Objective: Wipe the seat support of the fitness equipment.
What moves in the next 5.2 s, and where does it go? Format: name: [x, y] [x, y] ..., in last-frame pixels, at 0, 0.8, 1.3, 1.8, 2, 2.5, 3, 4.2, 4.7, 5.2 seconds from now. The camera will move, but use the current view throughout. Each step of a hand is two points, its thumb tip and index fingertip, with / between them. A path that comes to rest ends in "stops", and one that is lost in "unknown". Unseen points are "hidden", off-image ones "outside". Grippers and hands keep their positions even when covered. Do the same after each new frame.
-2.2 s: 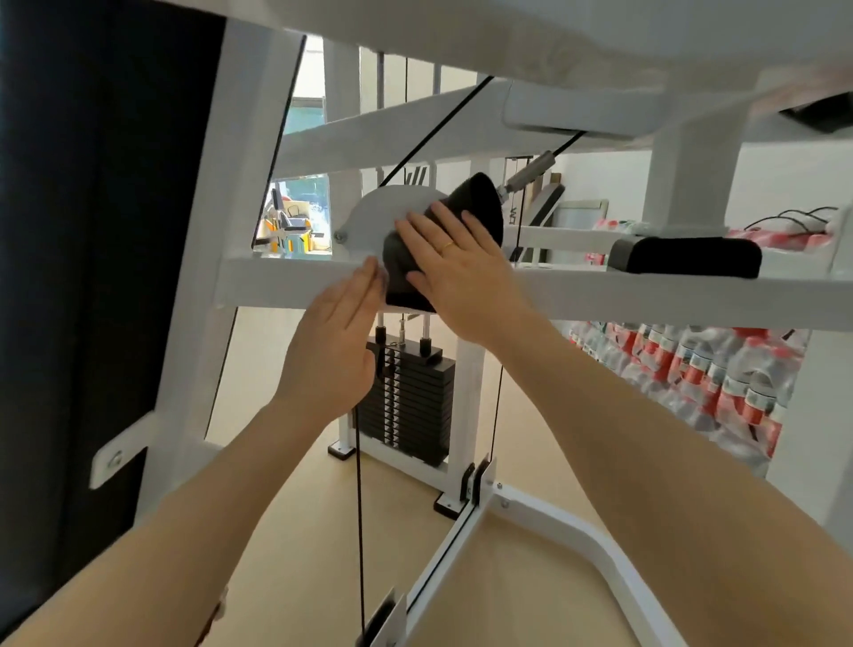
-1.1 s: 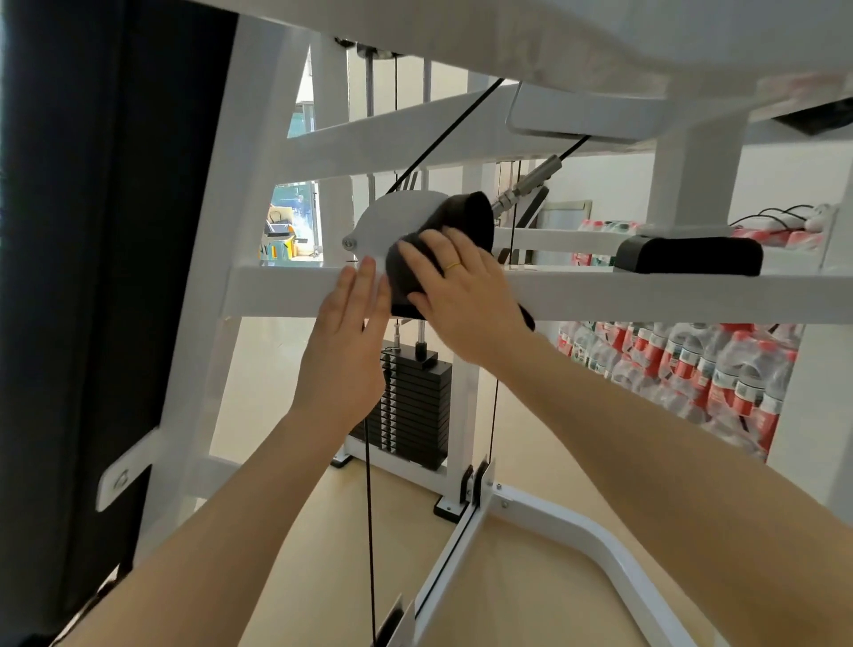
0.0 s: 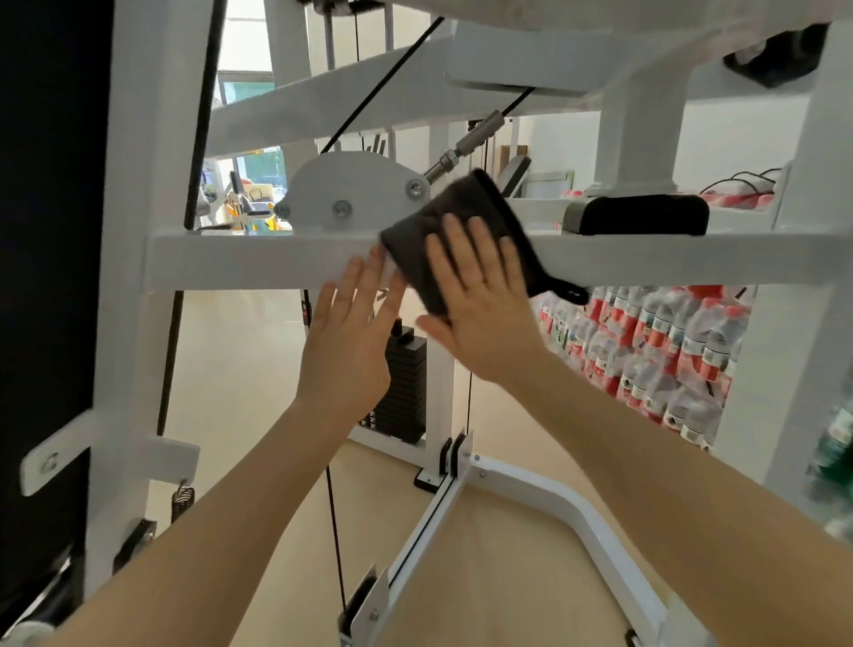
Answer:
dark gray cleaning cloth: [464, 244] [455, 254] [501, 265] [253, 390] [217, 356] [138, 390] [139, 404] [168, 434] [96, 508] [111, 529]
left hand: [364, 340]/[392, 265] [357, 353]/[386, 269] [383, 350]/[384, 271] [152, 471]/[140, 392] [114, 457]/[104, 378] [54, 483]/[57, 435] [63, 473]/[65, 435] [109, 544]/[113, 474] [65, 626]/[75, 586] [46, 630]/[60, 583]
right hand: [418, 304]/[440, 230] [460, 286]/[426, 260] [494, 292]/[483, 277] [274, 380]/[275, 378] [234, 351]/[241, 344] [102, 399]/[170, 350] [109, 433]/[165, 389] [138, 460]/[173, 425] [113, 505]/[85, 480] [137, 531]/[90, 519]

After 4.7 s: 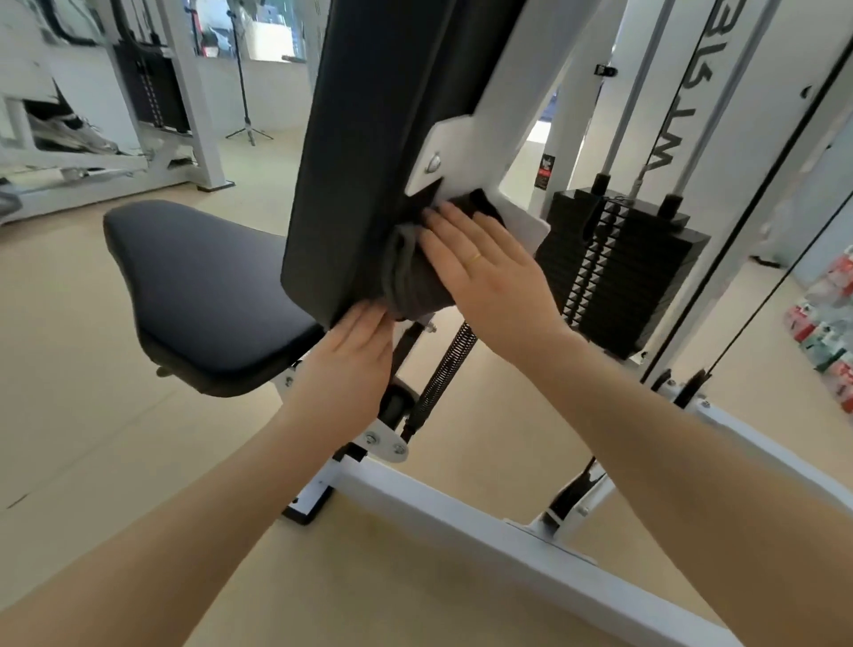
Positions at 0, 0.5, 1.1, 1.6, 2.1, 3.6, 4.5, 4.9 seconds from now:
dark gray cleaning cloth: [429, 260] [416, 298] [405, 332] [375, 386] [431, 278] [414, 341] [471, 243] [457, 343]
right hand: [448, 261]/[423, 223] [438, 311]/[399, 279] [415, 343]/[392, 316] [380, 410]/[360, 378] [436, 293]/[416, 273] [423, 357]/[437, 307] [483, 270]/[459, 237] [467, 358]/[445, 347]

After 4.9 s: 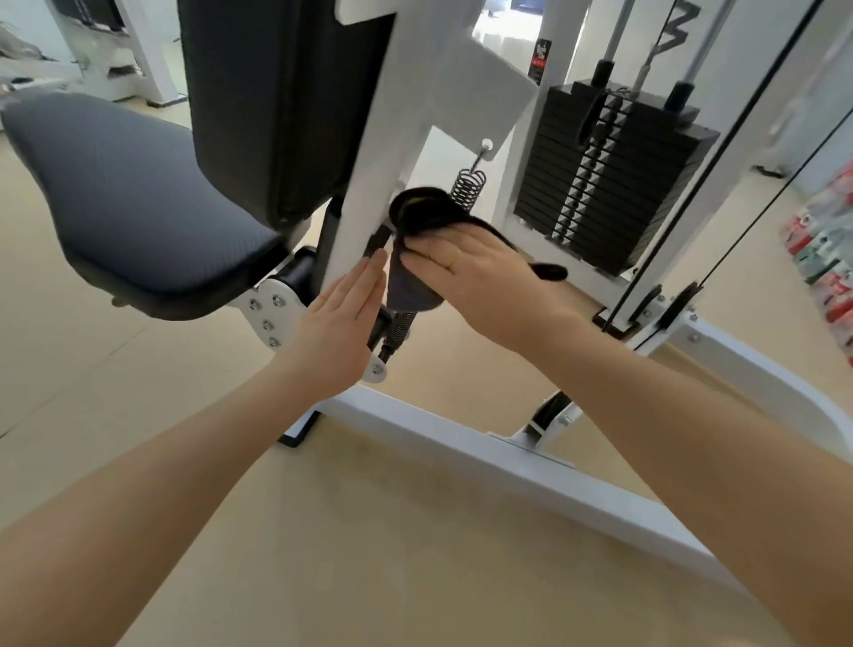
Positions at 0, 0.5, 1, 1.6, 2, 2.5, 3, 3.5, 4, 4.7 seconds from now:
dark gray cleaning cloth: [429, 247] [515, 435] [467, 430] [512, 460] [417, 411] [442, 425] [392, 407] [398, 412] [440, 424] [461, 435]
left hand: [347, 333]/[378, 268] [420, 433]/[457, 395] [419, 440]/[435, 405] [418, 446]/[435, 409] [378, 425]/[388, 395] [355, 426]/[371, 390] [355, 424]/[370, 391] [362, 428]/[373, 391] [363, 439]/[378, 398] [402, 451]/[416, 411]
right hand: [441, 263]/[416, 253] [525, 431]/[512, 420] [452, 451]/[466, 422] [514, 476]/[505, 448] [400, 417]/[406, 395] [430, 417]/[436, 410] [388, 397]/[388, 395] [391, 399]/[390, 393] [419, 422]/[431, 401] [474, 455]/[448, 444]

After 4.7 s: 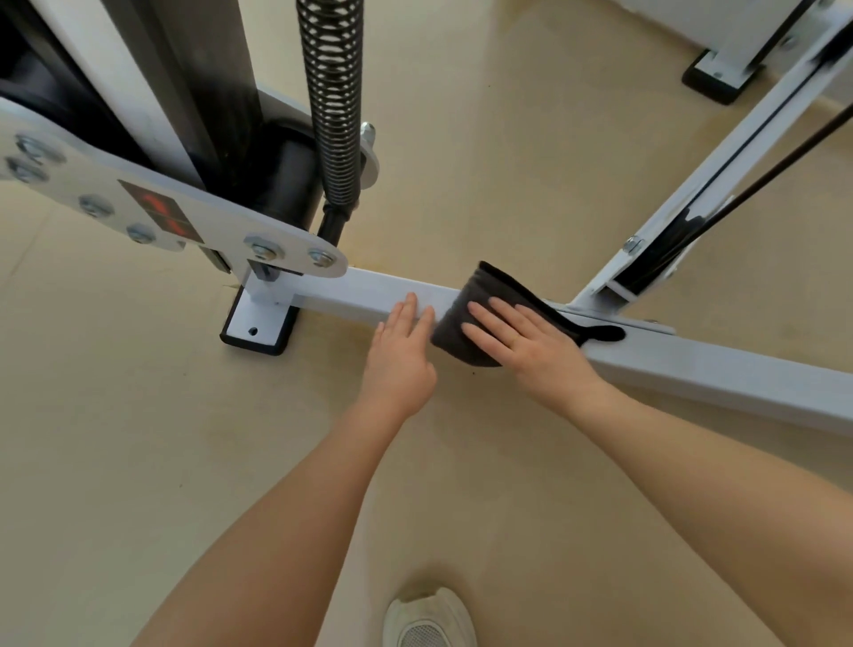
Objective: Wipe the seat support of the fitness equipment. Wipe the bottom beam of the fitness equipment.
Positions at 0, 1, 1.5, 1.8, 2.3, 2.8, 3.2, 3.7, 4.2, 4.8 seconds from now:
dark gray cleaning cloth: [496, 316] [800, 386] [801, 384] outside outside hidden hidden hidden hidden hidden
left hand: [413, 353]/[424, 292] [542, 400]/[579, 336] [574, 408]/[578, 341] [621, 504]/[627, 427] outside unknown
right hand: [520, 346]/[478, 330] [787, 418]/[788, 360] [815, 406]/[782, 355] outside/[852, 395] outside unknown

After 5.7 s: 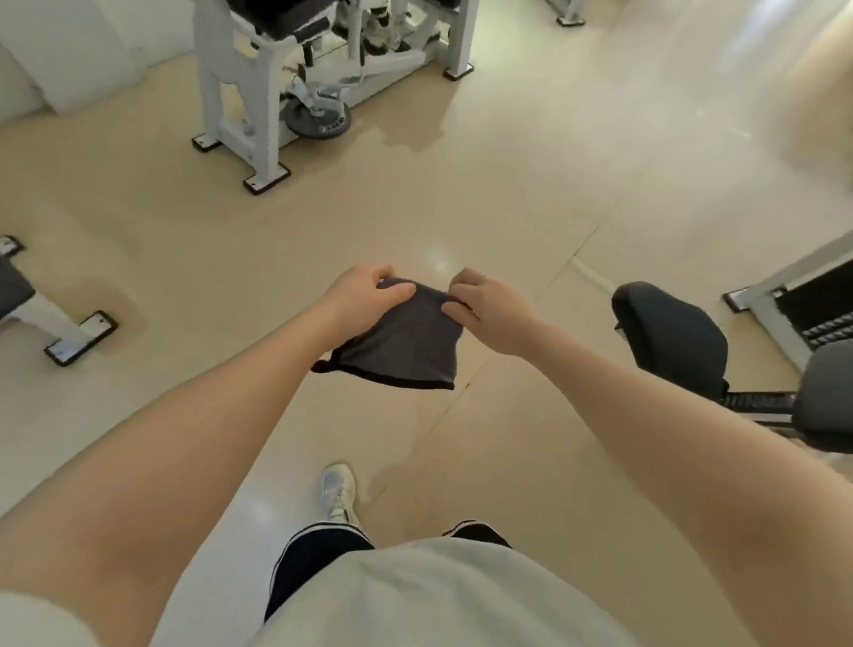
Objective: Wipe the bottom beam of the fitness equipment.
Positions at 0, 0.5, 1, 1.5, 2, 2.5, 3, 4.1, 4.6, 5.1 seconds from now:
dark gray cleaning cloth: [404, 337] [519, 192] [671, 137] [762, 111] [786, 207] [725, 318] [739, 404] [717, 391] [712, 393] [776, 402]
left hand: [416, 280]/[403, 298] [533, 148]/[523, 148] [678, 117]/[674, 116] [760, 113]/[756, 104] [782, 201]/[780, 195] [714, 305]/[715, 309] [702, 365]/[715, 381] [678, 366]/[683, 382] [683, 376]/[692, 393] [695, 379]/[711, 395]
right hand: [447, 295]/[452, 303] [554, 202]/[559, 197] [696, 135]/[683, 143] [767, 109]/[760, 111] [787, 208]/[783, 213] [738, 324]/[736, 323] [735, 400]/[732, 405] [707, 379]/[699, 392] [701, 380]/[697, 393] [752, 391]/[763, 404]

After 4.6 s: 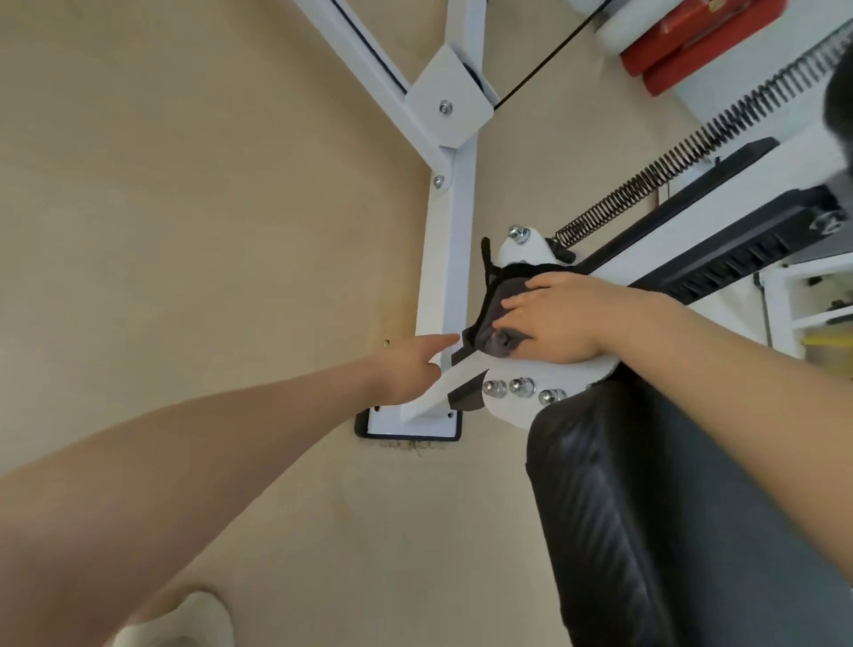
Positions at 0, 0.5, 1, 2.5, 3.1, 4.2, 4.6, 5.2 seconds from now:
dark gray cleaning cloth: [513, 310] [670, 215] [572, 267] [457, 386] [445, 374] [514, 328] [527, 339] [493, 344]
left hand: [430, 358]/[458, 326] [499, 357]/[548, 322] [457, 336]/[491, 298] [426, 347]/[454, 325] [412, 312]/[449, 282] [427, 352]/[488, 328] [440, 369]/[499, 329] [401, 364]/[462, 328]
right hand: [496, 343]/[484, 328] [655, 274]/[650, 239] [542, 291]/[551, 251] [436, 417]/[445, 377] [421, 401]/[435, 362] [503, 364]/[526, 316] [495, 387]/[518, 340] [479, 367]/[492, 352]

